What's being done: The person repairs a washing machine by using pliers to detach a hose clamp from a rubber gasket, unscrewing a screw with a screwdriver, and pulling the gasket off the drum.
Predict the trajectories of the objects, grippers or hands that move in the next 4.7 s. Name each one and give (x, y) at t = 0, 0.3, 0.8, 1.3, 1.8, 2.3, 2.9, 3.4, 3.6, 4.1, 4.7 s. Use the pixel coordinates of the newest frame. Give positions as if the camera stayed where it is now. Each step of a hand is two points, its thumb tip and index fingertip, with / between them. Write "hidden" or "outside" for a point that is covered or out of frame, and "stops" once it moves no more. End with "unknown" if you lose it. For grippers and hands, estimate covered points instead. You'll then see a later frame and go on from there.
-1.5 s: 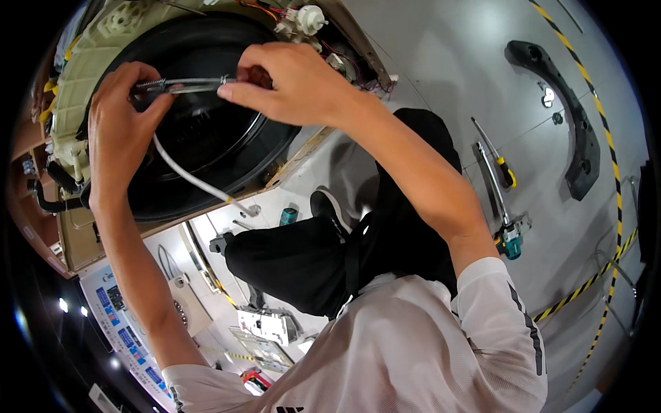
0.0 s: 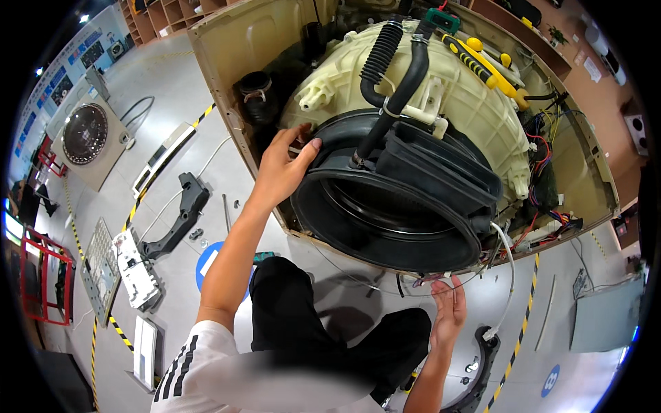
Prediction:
thin metal wire clamp ring: (382, 206) (380, 201) (399, 184) (402, 175) (408, 182) (404, 186) (372, 179) (377, 185) (376, 184) (380, 192) (379, 185)
left hand: (318, 142)/(309, 130) (321, 149)/(314, 135) (333, 154)/(322, 143) (334, 151)/(329, 128) (361, 149)/(382, 123) (366, 143)/(379, 134) (287, 157)/(288, 150) (313, 174)/(305, 169) (306, 175)/(301, 171) (311, 183)/(305, 176) (297, 172)/(307, 165)
right hand: (450, 290)/(452, 276) (450, 284)/(448, 277) (530, 190)/(520, 181) (474, 204)/(475, 202) (445, 196)/(458, 173) (456, 173)/(460, 166) (472, 175)/(466, 157) (480, 186)/(478, 155) (483, 183)/(480, 153) (494, 188)/(495, 166) (503, 177)/(502, 152)

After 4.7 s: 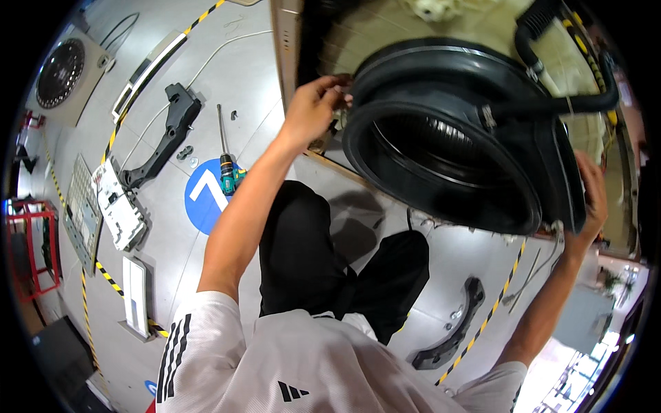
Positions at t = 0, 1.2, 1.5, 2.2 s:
thin metal wire clamp ring: (454, 129) (443, 149) (444, 150) (407, 147)
left hand: (341, 85)/(351, 79) (357, 95)/(354, 85) (348, 123)/(354, 123) (319, 119)/(322, 119)
right hand: (573, 175)/(580, 153) (398, 189)/(393, 187) (405, 181)/(381, 186) (355, 209)/(337, 211)

